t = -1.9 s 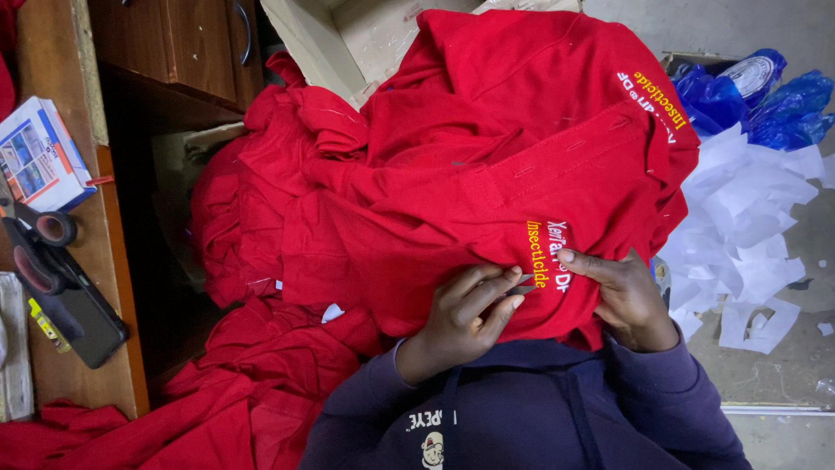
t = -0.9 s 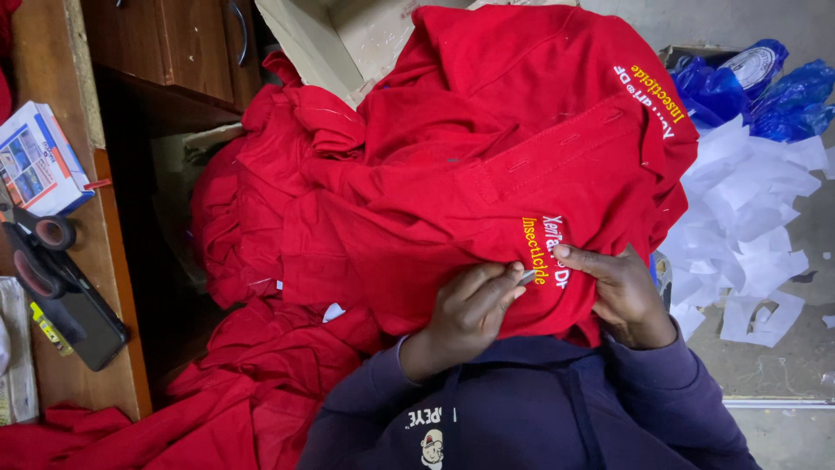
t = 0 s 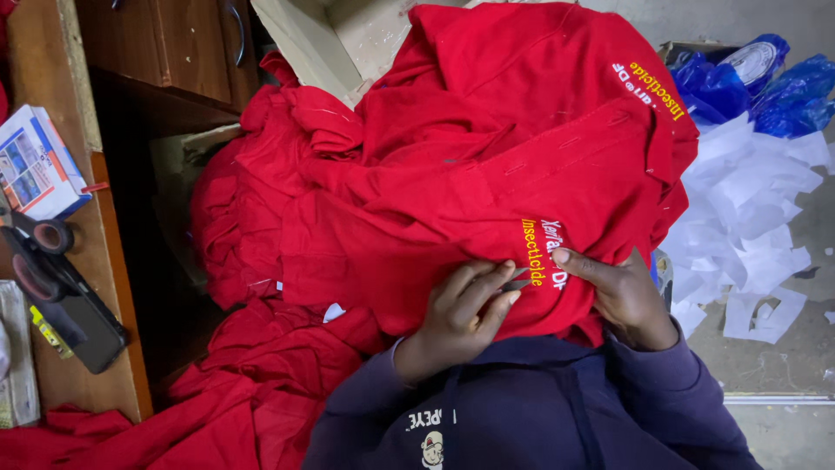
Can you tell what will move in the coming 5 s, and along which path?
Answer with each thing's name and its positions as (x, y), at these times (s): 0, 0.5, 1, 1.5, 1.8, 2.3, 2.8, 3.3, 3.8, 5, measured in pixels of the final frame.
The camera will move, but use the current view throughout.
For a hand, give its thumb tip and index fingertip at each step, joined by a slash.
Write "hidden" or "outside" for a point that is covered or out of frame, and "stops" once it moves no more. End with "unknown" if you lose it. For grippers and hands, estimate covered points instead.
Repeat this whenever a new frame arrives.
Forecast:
small metal thread snips: (510, 282) (509, 275) (511, 273) (510, 274) (511, 274) (516, 271) (518, 268) (509, 271) (510, 269) (516, 262)
left hand: (514, 291)/(514, 266) (515, 283)/(515, 260) (519, 281)/(517, 259) (518, 283)/(518, 261) (519, 284)/(518, 260) (517, 280)/(520, 263) (516, 276)/(518, 263) (515, 280)/(515, 259) (514, 279)/(517, 258) (508, 267)/(515, 258)

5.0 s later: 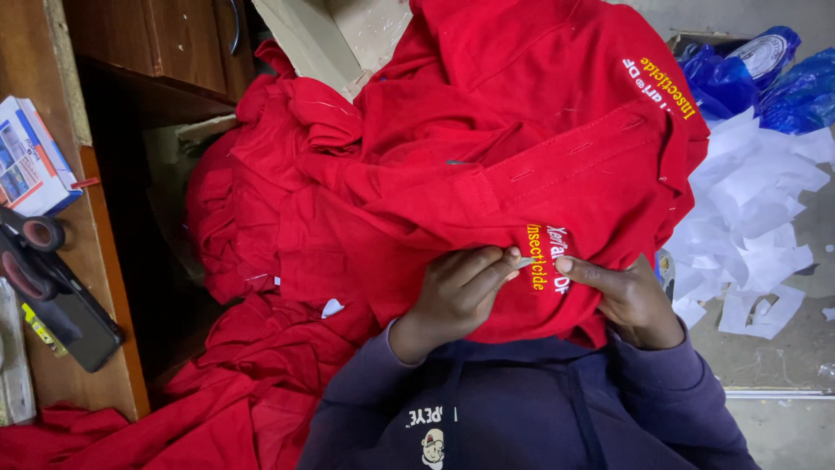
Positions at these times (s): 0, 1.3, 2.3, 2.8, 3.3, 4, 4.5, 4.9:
left hand: (511, 268)/(519, 260) (523, 287)/(530, 247) (522, 281)/(534, 246) (525, 280)/(534, 245) (521, 282)/(533, 250) (524, 267)/(539, 248) (520, 268)/(536, 248) (519, 277)/(527, 247)
right hand: (560, 266)/(560, 221) (571, 248)/(567, 210) (573, 248)/(568, 212) (568, 254)/(564, 218) (569, 254)/(566, 218) (568, 253)/(564, 221) (578, 262)/(574, 230) (579, 253)/(573, 219)

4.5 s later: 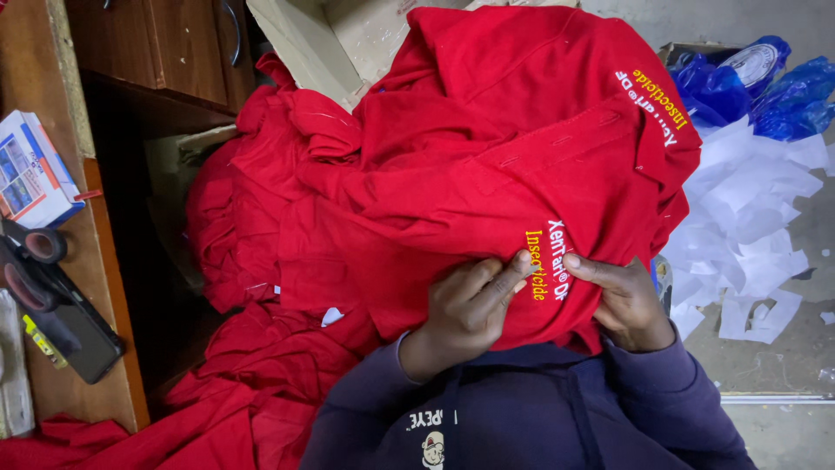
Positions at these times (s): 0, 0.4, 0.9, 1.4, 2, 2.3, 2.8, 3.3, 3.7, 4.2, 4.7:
small metal thread snips: (524, 273) (513, 276) (515, 275) (520, 267) (520, 268) (481, 282) (466, 307) (511, 298) (513, 301) (516, 305) (521, 305)
left hand: (517, 277)/(532, 257) (517, 286)/(524, 256) (517, 287)/(526, 257) (517, 274)/(534, 253) (516, 273)/(529, 253) (523, 312)/(518, 278) (490, 295)/(497, 255) (510, 310)/(515, 281) (511, 313)/(519, 282) (514, 315)/(523, 285) (524, 313)/(529, 283)
right hand: (575, 269)/(571, 238) (576, 261)/(569, 227) (578, 261)/(571, 230) (580, 261)/(569, 227) (580, 263)/(571, 228) (576, 252)/(566, 217) (591, 248)/(587, 214) (580, 247)/(572, 213) (585, 242)/(576, 213) (586, 245)/(574, 220) (582, 243)/(568, 219)

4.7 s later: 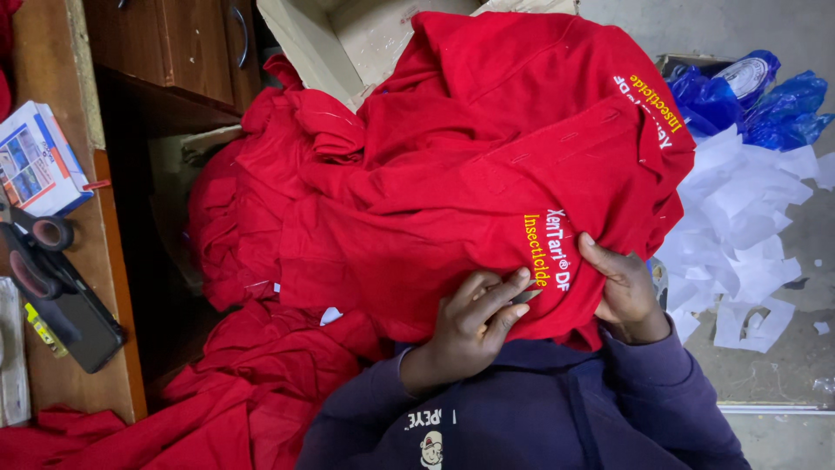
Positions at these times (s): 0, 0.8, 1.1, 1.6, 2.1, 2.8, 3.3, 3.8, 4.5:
small metal thread snips: (521, 295) (510, 286) (510, 294) (418, 293) (345, 207) (351, 170) (108, 158) (164, 216) (218, 272)
red embroidered polo shirt: (494, 225) (483, 218) (476, 228) (500, 264) (694, 232) stops
red embroidered polo shirt: (309, 134) (309, 134) (309, 134) (309, 134) (309, 134) (313, 144) (267, 117) (493, 166) (480, 160)
left hand: (523, 303)/(529, 273) (520, 297)/(531, 277) (523, 301)/(533, 280) (454, 290)/(443, 250) (353, 189)/(353, 157) (349, 167)/(345, 171) (161, 125)/(154, 142) (601, 292)/(634, 266) (253, 251)/(239, 246)
right hand: (580, 237)/(566, 215) (601, 236)/(583, 220) (585, 240)/(564, 223) (650, 285)/(655, 220) (749, 179)/(760, 227) (493, 168)/(494, 125) (492, 186)/(489, 148) (517, 213)/(531, 170) (516, 269)/(537, 242)

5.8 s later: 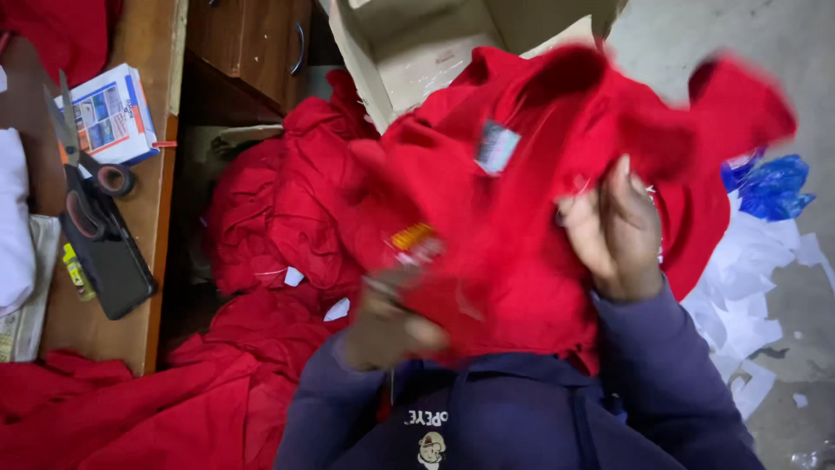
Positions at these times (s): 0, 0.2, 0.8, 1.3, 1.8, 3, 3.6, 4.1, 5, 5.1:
small metal thread snips: (385, 286) (626, 323) (481, 329) (514, 302) (588, 340) (544, 264) (544, 265) (547, 263) (551, 276) (550, 275)
red embroidered polo shirt: (535, 202) (546, 184) (539, 202) (550, 205) (545, 188) (545, 184) stops
left hand: (429, 330)/(423, 305) (649, 342)/(663, 304) (491, 332)/(496, 305) (535, 316)/(538, 269) (586, 359)/(611, 322) (533, 271)/(551, 250) (535, 272)/(551, 253) (538, 271)/(550, 255) (552, 286)/(555, 261) (552, 285)/(555, 261)
right hand: (622, 155)/(599, 163) (641, 137)/(622, 142) (651, 343)/(622, 268) (624, 240)/(629, 211) (585, 263)/(602, 219) (601, 229)/(582, 229) (601, 229)/(584, 225) (593, 234)/(584, 231) (599, 235)/(594, 224) (600, 235)/(594, 223)

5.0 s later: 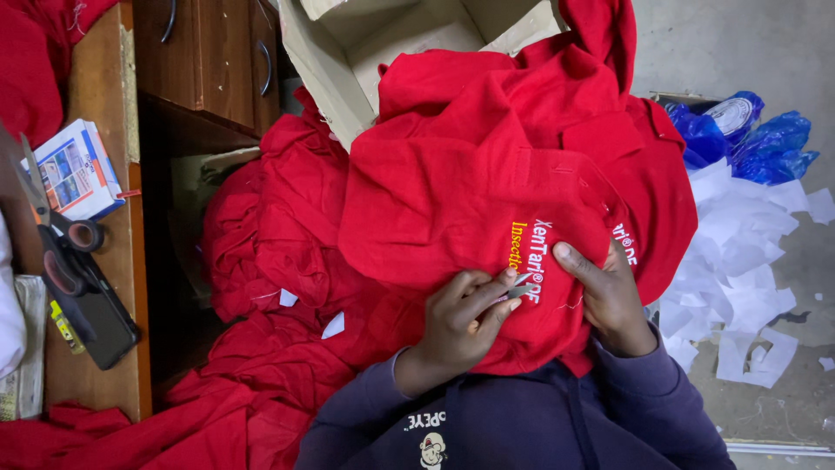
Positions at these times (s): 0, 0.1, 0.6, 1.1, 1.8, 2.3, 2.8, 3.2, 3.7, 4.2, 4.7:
small metal thread snips: (514, 289) (513, 287) (520, 286) (515, 281) (498, 283) (497, 284) (498, 283) stops
left hand: (517, 298)/(517, 273) (517, 298)/(516, 273) (517, 293)/(520, 285) (514, 288)/(517, 280) (506, 291)/(505, 268) stops
right hand: (557, 242)/(551, 230) (557, 242)/(552, 230) (557, 241)/(549, 231) (565, 248)/(557, 225) (562, 256)/(555, 228) (570, 260)/(560, 232) (577, 261)/(564, 236) (585, 259)/(568, 233) (581, 255)/(563, 229) (580, 267)/(564, 240) (576, 266)/(561, 241)

